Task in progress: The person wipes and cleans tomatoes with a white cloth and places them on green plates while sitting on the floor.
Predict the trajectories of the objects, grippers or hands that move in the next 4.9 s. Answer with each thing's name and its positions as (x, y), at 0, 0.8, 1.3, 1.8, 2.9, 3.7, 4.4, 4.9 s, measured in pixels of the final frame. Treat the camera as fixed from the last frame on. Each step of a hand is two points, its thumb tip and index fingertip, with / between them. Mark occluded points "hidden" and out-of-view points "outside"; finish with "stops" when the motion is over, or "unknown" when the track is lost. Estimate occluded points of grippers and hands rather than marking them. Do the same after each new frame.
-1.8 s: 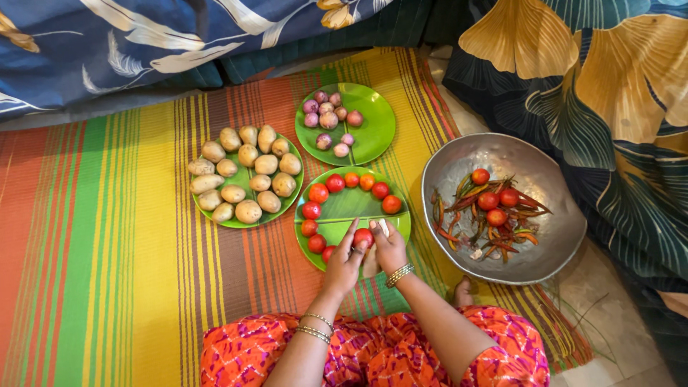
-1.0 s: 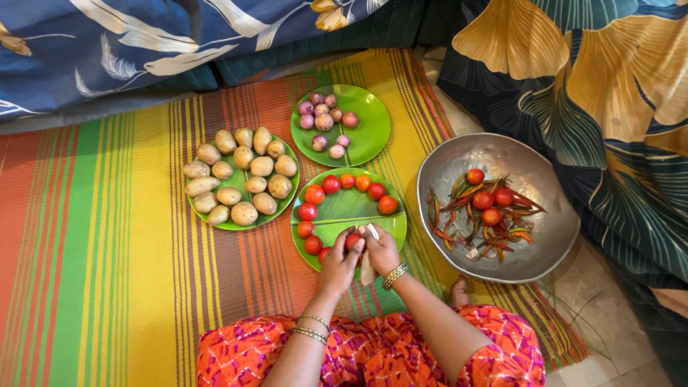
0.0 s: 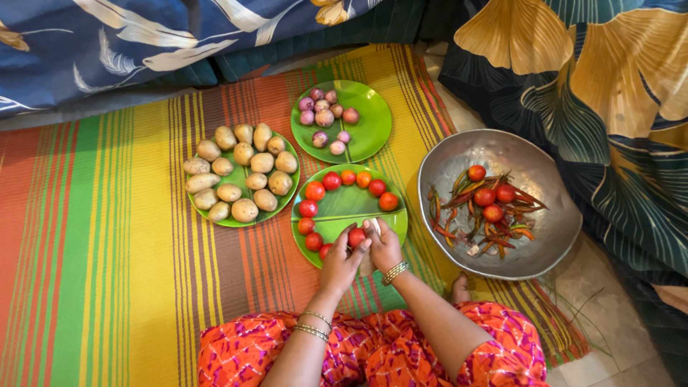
white cloth: (370, 247) (365, 237) (363, 239) (361, 241) (370, 239) (371, 236) (363, 246) (365, 261)
tomato: (357, 236) (342, 227) (343, 229) (340, 229) (351, 232) (349, 231) (349, 239) (356, 238)
left hand: (368, 241)/(354, 225) (352, 236)/(337, 215) (349, 237)/(340, 218) (346, 237)/(336, 218) (357, 242)/(347, 221) (358, 238)/(344, 219) (337, 230)/(346, 227) (355, 233)/(352, 224)
right hand: (366, 223)/(365, 229) (356, 234)/(354, 222) (360, 238)/(352, 220) (355, 240)/(350, 225) (358, 236)/(361, 224) (362, 233)/(361, 224) (345, 251)/(350, 229) (365, 228)/(357, 233)

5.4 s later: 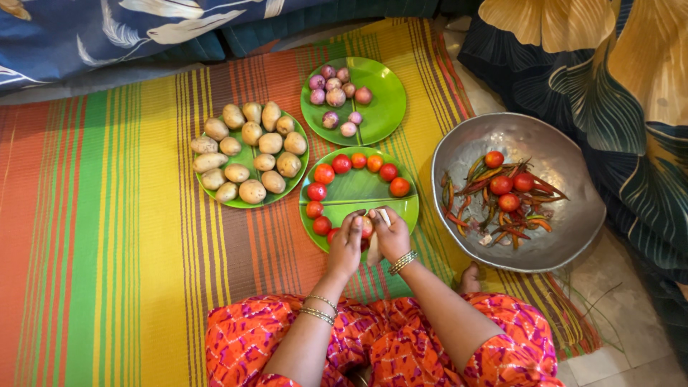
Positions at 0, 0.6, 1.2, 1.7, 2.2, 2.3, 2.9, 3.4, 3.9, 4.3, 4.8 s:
white cloth: (375, 243) (371, 247) (379, 254) (384, 259) (393, 261) (396, 261) (418, 261) (413, 184) (374, 152) (395, 206) (399, 218)
tomato: (365, 227) (362, 223) (363, 233) (371, 238) (382, 236) (388, 241) (416, 234) (406, 214) (398, 196) (392, 183) hidden
left hand: (359, 219)/(363, 213) (348, 217)/(352, 208) (375, 239)/(360, 223) (371, 243)/(364, 222) (378, 254)/(352, 224) (378, 256)/(355, 225) (362, 246)/(353, 227) (331, 237)/(318, 229) (308, 238)/(295, 226) (308, 232)/(301, 221) (304, 237)/(298, 226)
right hand: (372, 213)/(370, 217) (362, 223)/(358, 219) (372, 216)/(366, 226) (375, 226)/(370, 232) (384, 237)/(377, 232) (387, 233)/(381, 232) (419, 240)/(416, 219) (406, 207)/(415, 177) (377, 174)/(372, 150) (397, 184)/(389, 174) (392, 207)/(391, 190)

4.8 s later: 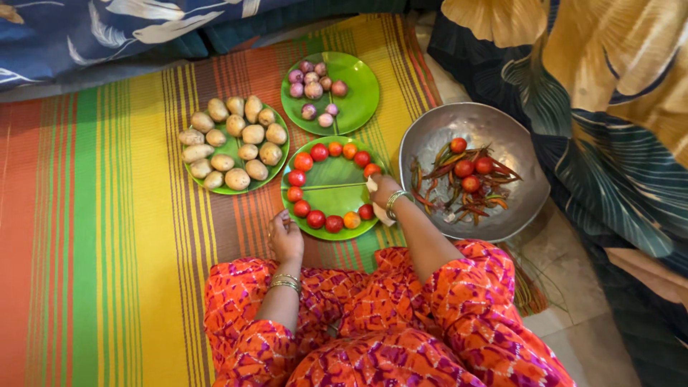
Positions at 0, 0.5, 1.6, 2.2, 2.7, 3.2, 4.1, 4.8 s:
white cloth: (378, 204) (370, 196) (387, 223) (448, 168) (453, 178) (448, 180) (349, 212) (344, 229)
tomato: (458, 145) (458, 145) (458, 145) (456, 148) (454, 150) (450, 153) hidden (333, 221)
left hand: (291, 221)/(285, 211) (292, 219)/(288, 211) (369, 229)/(359, 196) (371, 226)/(376, 206) (373, 227)/(376, 202) (367, 229)/(376, 198) (324, 227)/(312, 202) (335, 232)/(328, 214)
right hand: (372, 194)/(371, 179) (375, 200)/(365, 188) (372, 206)/(371, 200) (437, 144)/(443, 137) (452, 158)/(461, 137) (447, 150)/(458, 146) (334, 200)/(343, 192) (335, 197)/(341, 205)

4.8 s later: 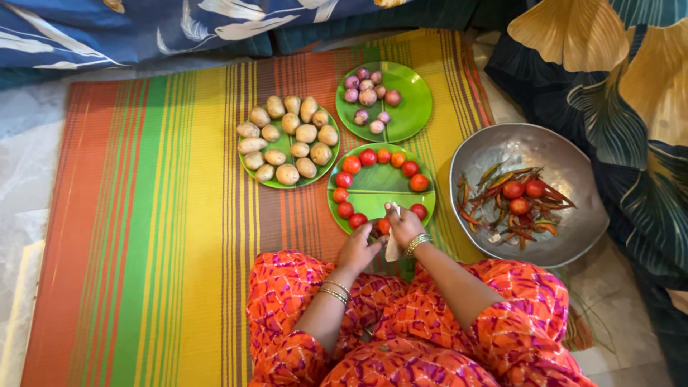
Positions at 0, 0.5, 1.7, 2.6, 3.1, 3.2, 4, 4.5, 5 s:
tomato: (384, 227) (381, 223) (377, 221) (377, 224) (377, 224) (378, 226) (375, 226) (369, 220) (372, 220)
left hand: (387, 238)/(380, 220) (386, 235)/(379, 216) (380, 232)/(370, 214) (378, 234)/(376, 218) (371, 229)/(374, 222) (372, 230)/(375, 223) (370, 227)/(378, 232) (359, 221)/(368, 216) (373, 226)/(369, 212)
right hand: (387, 204)/(390, 212) (382, 214)/(383, 213) (378, 205)/(379, 210) (377, 205)/(381, 219) (378, 205)/(376, 214) (376, 207)/(374, 215) (375, 209)/(383, 221) (370, 220)/(368, 223) (379, 208)/(379, 224)

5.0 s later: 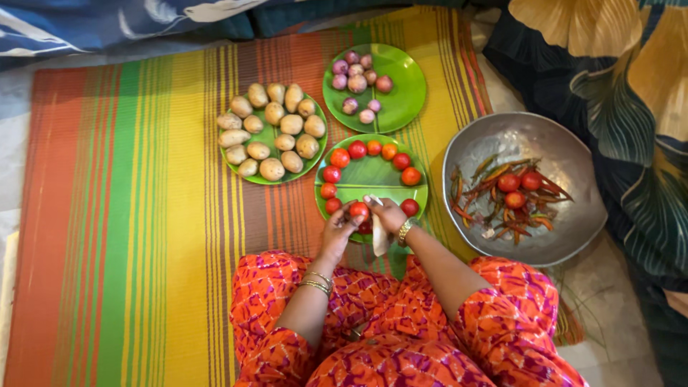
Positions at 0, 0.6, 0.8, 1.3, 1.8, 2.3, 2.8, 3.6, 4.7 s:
white cloth: (378, 230) (386, 234) (402, 206) (416, 186) (410, 186) (427, 188) (492, 201) (488, 210) (463, 194)
tomato: (359, 211) (368, 212) hidden hidden hidden (416, 193) stops
tomato: (509, 182) (509, 182) (509, 182) (509, 182) (509, 182) (509, 182) (504, 181) (498, 181) (456, 182)
left hand: (359, 217)/(357, 203) (371, 229)/(368, 204) (359, 216)/(353, 195) (345, 212)/(322, 192) (349, 214)/(331, 192) (349, 218)/(334, 192) (347, 217)/(326, 194) (379, 245)/(385, 221) (390, 257)/(394, 229)
right hand: (367, 198)/(367, 214) (362, 219)/(365, 206) (389, 196)/(400, 179) (407, 193)/(425, 182) (405, 193)/(420, 184) (421, 166)/(436, 158) (498, 176)/(510, 169) (487, 189)/(509, 167) (448, 190)/(471, 171)

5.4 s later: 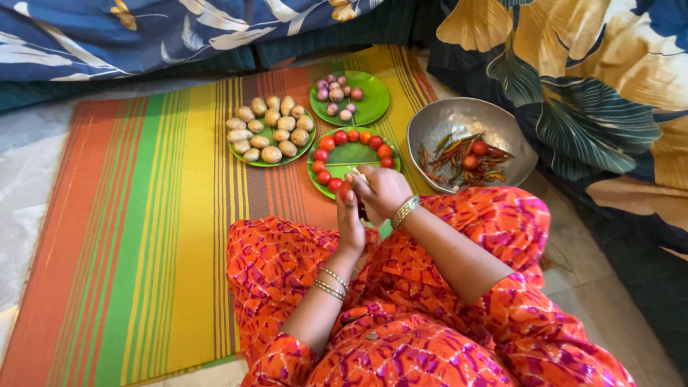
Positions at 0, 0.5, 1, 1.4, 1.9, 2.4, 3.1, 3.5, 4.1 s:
white cloth: (360, 183) (367, 203) (378, 188) (353, 145) (397, 157) (393, 154) (370, 156) (334, 159) (339, 158)
tomato: (346, 191) (333, 200) (339, 174) (349, 148) (370, 151) (385, 153) (356, 156) hidden hidden
left hand: (346, 195)/(352, 175) (332, 193)/(331, 175) (343, 159)/(326, 142) (357, 152)/(333, 137) (406, 157)/(389, 146) (405, 154)/(385, 141) (348, 158)/(364, 159) (321, 149)/(328, 148) (328, 149)/(331, 151)
right hand: (349, 177)/(360, 179) (329, 180)/(343, 178) (348, 147)/(356, 141) (357, 147)/(349, 140) (378, 165)/(380, 152) (390, 158)/(388, 162) (386, 147)/(378, 144) (363, 174)/(359, 179) (337, 231)/(339, 238)

